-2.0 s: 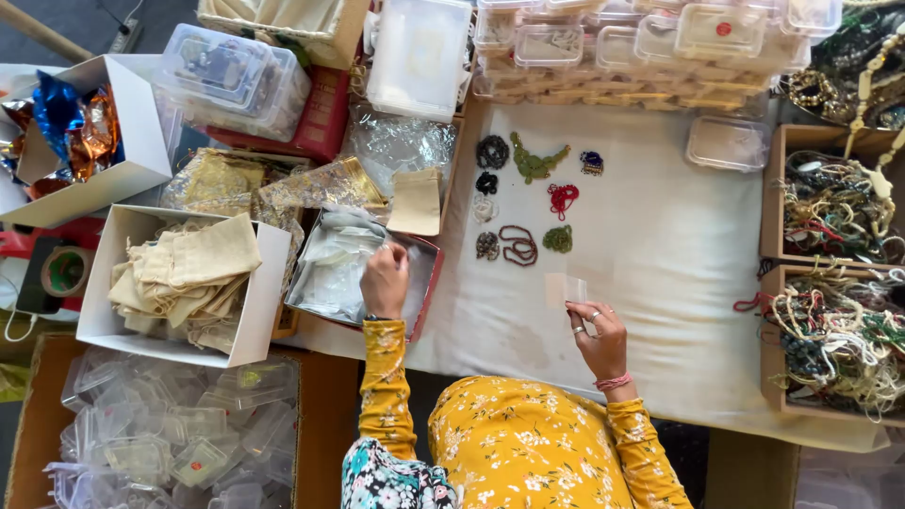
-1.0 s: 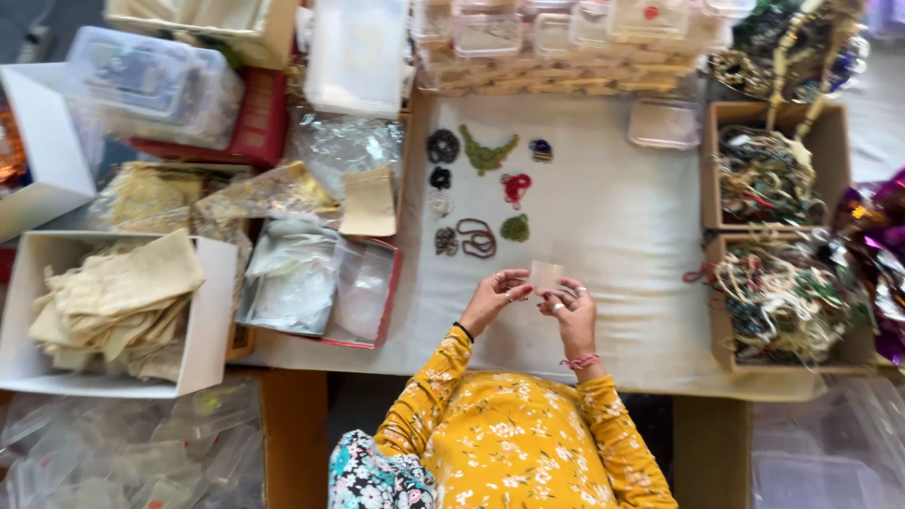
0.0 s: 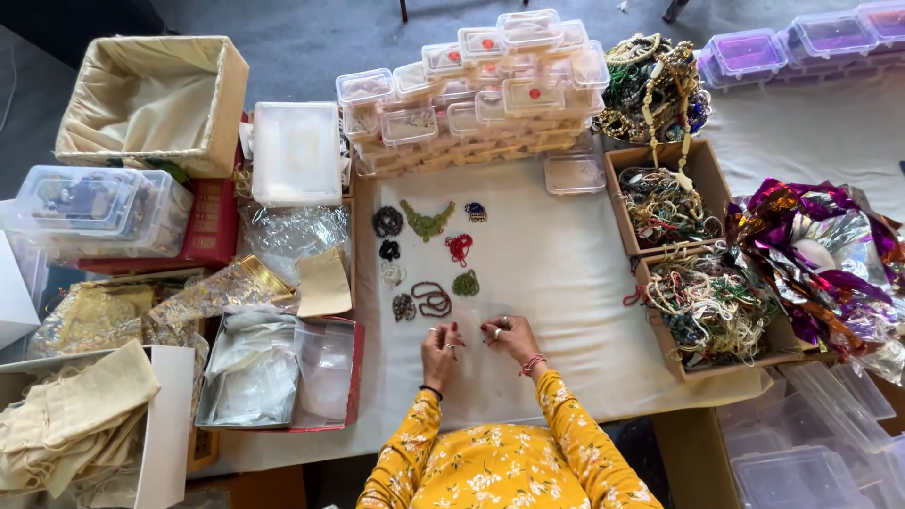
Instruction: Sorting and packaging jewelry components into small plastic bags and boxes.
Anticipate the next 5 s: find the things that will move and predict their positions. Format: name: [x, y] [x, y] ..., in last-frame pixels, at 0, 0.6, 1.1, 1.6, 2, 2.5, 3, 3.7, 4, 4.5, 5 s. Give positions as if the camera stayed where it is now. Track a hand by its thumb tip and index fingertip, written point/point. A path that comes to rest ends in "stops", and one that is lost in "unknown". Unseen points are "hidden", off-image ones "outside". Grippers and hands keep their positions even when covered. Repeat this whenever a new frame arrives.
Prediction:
left hand: [452, 325]/[452, 331] [472, 325]/[468, 329] [469, 324]/[461, 328] [472, 331]/[466, 332] [481, 332]/[474, 330] [480, 342]/[486, 301] [478, 338]/[481, 313] [480, 337]/[483, 317] [485, 346]/[483, 316] [479, 339]/[480, 315] [485, 350]/[485, 321]
right hand: [485, 325]/[483, 328] [482, 324]/[484, 328] [482, 323]/[479, 320] [479, 335]/[469, 326] [480, 330]/[477, 324] [482, 338]/[480, 339] [480, 327]/[476, 319] [488, 338]/[476, 335] [489, 335]/[479, 332] [485, 336]/[476, 327] [490, 342]/[482, 334]

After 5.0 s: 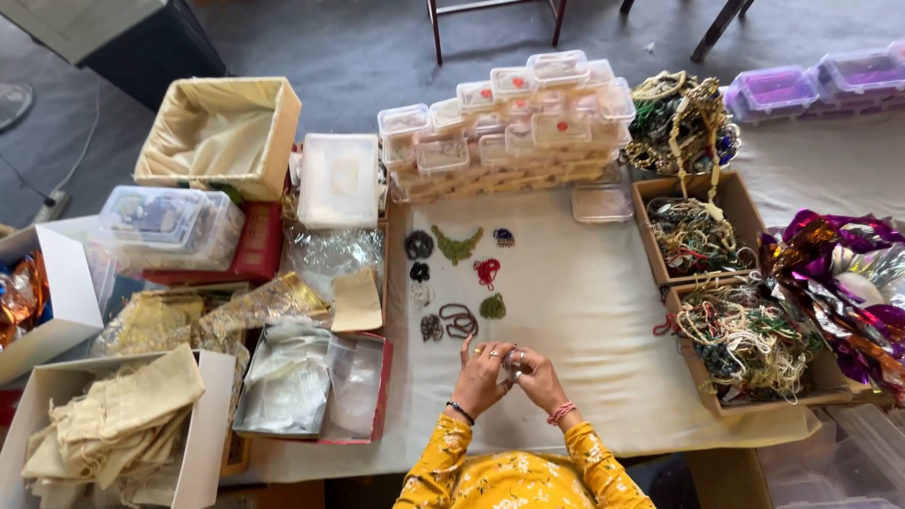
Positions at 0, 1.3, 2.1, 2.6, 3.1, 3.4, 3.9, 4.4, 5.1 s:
small clear plastic bag: [509, 368] [483, 351] [492, 358] [497, 368] [495, 367] [494, 364] [496, 360] [504, 349] [500, 360]
small green bead strand: [492, 307] [506, 320] [509, 347] [496, 359] [493, 360] [493, 364] [494, 364] [502, 354] [499, 367]
left hand: [511, 378]/[512, 348] [505, 359]/[483, 341] [512, 368]/[491, 349] [522, 377]/[500, 349] [514, 371]/[497, 347] [514, 371]/[497, 348] [518, 371]/[495, 334] [500, 356]/[500, 344] [493, 355]/[497, 352]
right hand: [515, 371]/[508, 362] [522, 341]/[508, 327] [524, 349]/[518, 337] [510, 361]/[503, 349] [506, 365]/[498, 346] [507, 362]/[501, 343] [516, 357]/[511, 352] [521, 351]/[519, 338] [513, 358]/[512, 353]

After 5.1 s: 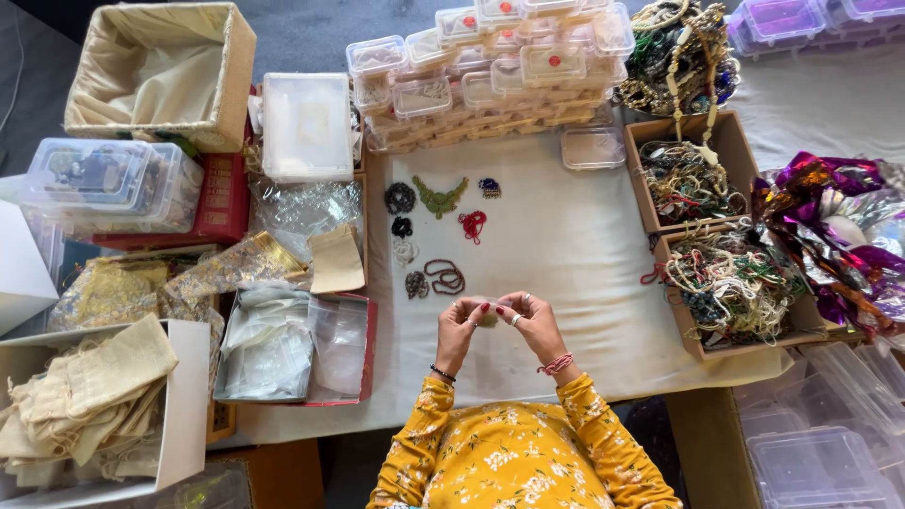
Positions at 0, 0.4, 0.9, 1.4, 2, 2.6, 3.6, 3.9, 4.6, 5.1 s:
small clear plastic bag: [488, 312] [489, 316] [494, 312] [491, 306] [493, 311] [535, 228] [534, 225] [535, 199] stops
small green bead strand: [488, 320] [488, 322] [492, 320] [491, 314] [517, 265] [535, 231] [532, 226] [536, 200] stops
left hand: [481, 307]/[485, 304] [481, 305]/[484, 307] [473, 301]/[475, 292] [482, 312]/[482, 293] [486, 314]/[485, 309] [468, 313]/[473, 314] [467, 310]/[472, 310] [468, 313]/[473, 310] [355, 318]/[328, 302] [352, 319]/[337, 316]
right hand: [501, 309]/[500, 304] [499, 307]/[495, 305] [509, 305]/[514, 294] [503, 314]/[499, 295] [508, 312]/[503, 305] [552, 227]/[545, 218] [531, 224]/[532, 197] [529, 253]/[552, 224] [526, 275]/[534, 249] [526, 281]/[532, 254]

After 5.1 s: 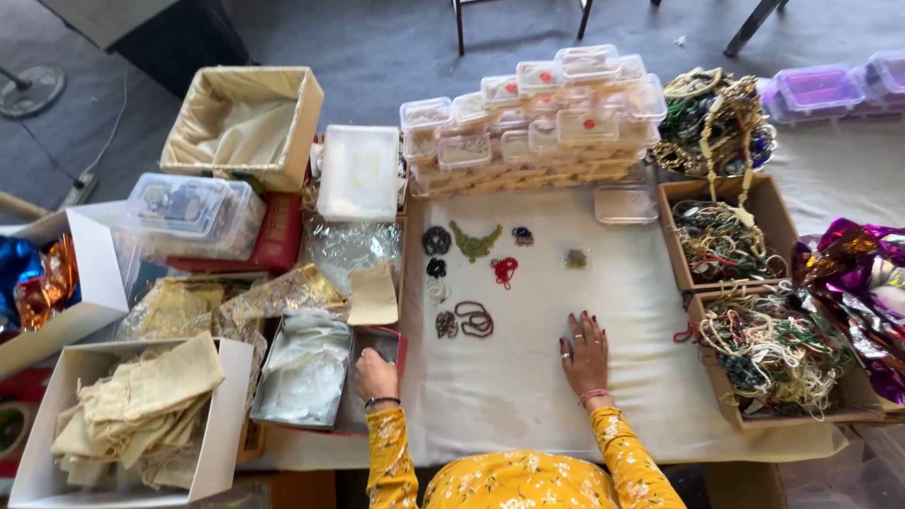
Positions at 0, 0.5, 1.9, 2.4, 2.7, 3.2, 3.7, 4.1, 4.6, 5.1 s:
small clear plastic bag: hidden hidden [522, 337] [518, 344] [517, 360] [513, 347] [519, 352] [527, 360] [533, 337] [530, 343]
left hand: [390, 362]/[376, 357] [389, 359]/[365, 344] [507, 347]/[499, 358] [516, 350]/[506, 365] [516, 353]/[509, 364] [516, 353]/[511, 357] [519, 355]/[512, 358] [528, 369]/[526, 348] [569, 453]/[576, 373] unknown
right hand: [564, 339]/[572, 313] [562, 337]/[571, 312] [539, 342]/[534, 339] [524, 352]/[529, 354] [514, 369]/[528, 368] [519, 357]/[524, 358] [534, 355]/[523, 347] [529, 359]/[524, 350] [544, 352]/[540, 348] [540, 352]/[534, 339]

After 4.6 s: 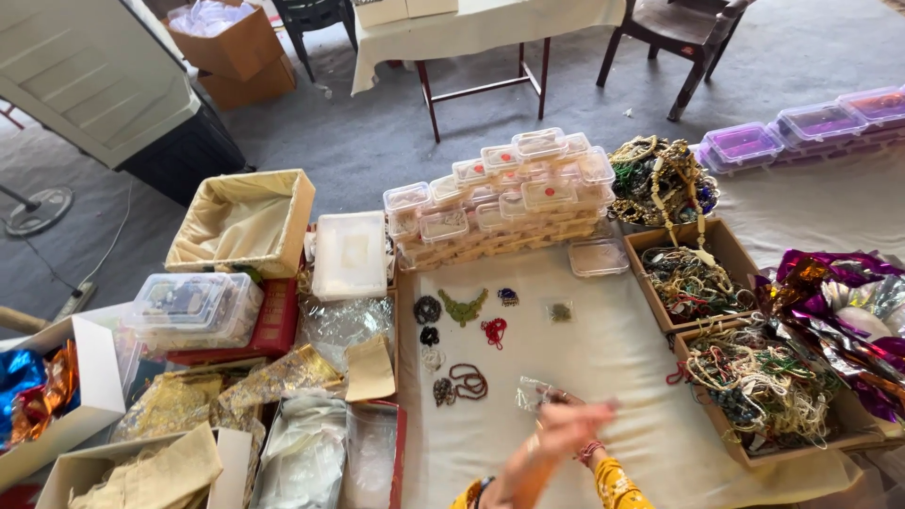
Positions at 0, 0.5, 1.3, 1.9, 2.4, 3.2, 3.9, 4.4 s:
small clear plastic bag: [534, 394] [532, 402] [523, 417] [529, 414] [507, 407] [508, 411] [507, 418] [510, 425]
red bead strand: [493, 331] [493, 331] [493, 331] [493, 331] [493, 331] [541, 390] [531, 405] [516, 423]
right hand: [547, 409]/[543, 406] [543, 409]/[535, 396] [544, 427]/[537, 417] [532, 418]/[522, 414] [509, 354]/[505, 328] [544, 396]/[535, 381] [538, 406]/[528, 390] [524, 423]/[519, 415]

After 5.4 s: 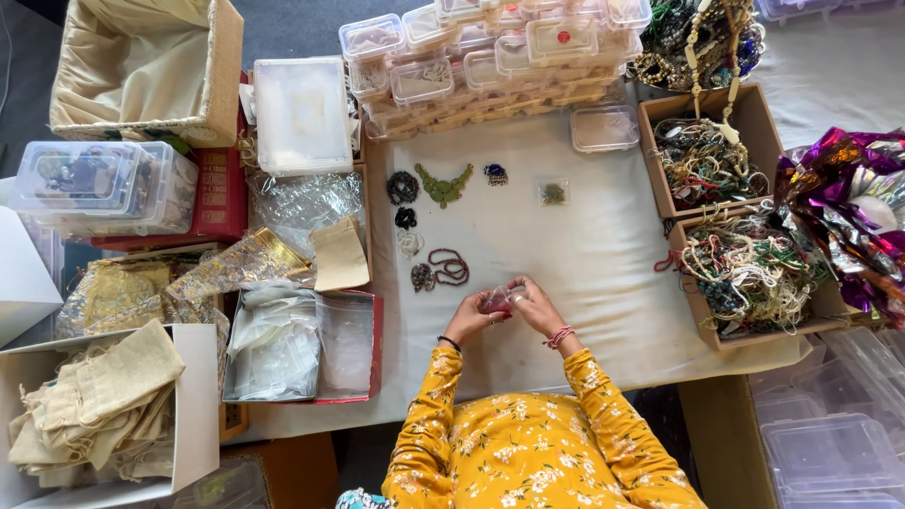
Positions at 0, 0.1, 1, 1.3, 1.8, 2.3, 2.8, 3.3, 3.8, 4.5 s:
small clear plastic bag: [496, 300] [500, 301] [502, 289] [523, 285] [529, 275] [518, 289] [518, 300] [517, 304] [586, 191] [578, 183]
red bead strand: [495, 301] [497, 303] [501, 291] [523, 286] [529, 278] [518, 290] [518, 305] [519, 307] [586, 194] [579, 186]
left hand: [506, 314]/[505, 298] [504, 313]/[505, 297] [499, 283]/[515, 281] [510, 284]/[514, 277] [515, 276]/[516, 273] [514, 288]/[511, 286] [508, 291]/[513, 294] [486, 316]/[489, 311] [437, 344]/[439, 338] [450, 341]/[452, 336]
right hand: [514, 296]/[507, 286] [517, 296]/[511, 283] [522, 290]/[524, 279] [539, 283]/[536, 279] [547, 274]/[541, 271] [530, 283]/[527, 280] [537, 296]/[531, 286] [529, 296]/[525, 291] [598, 181]/[589, 177] [588, 181]/[586, 172]

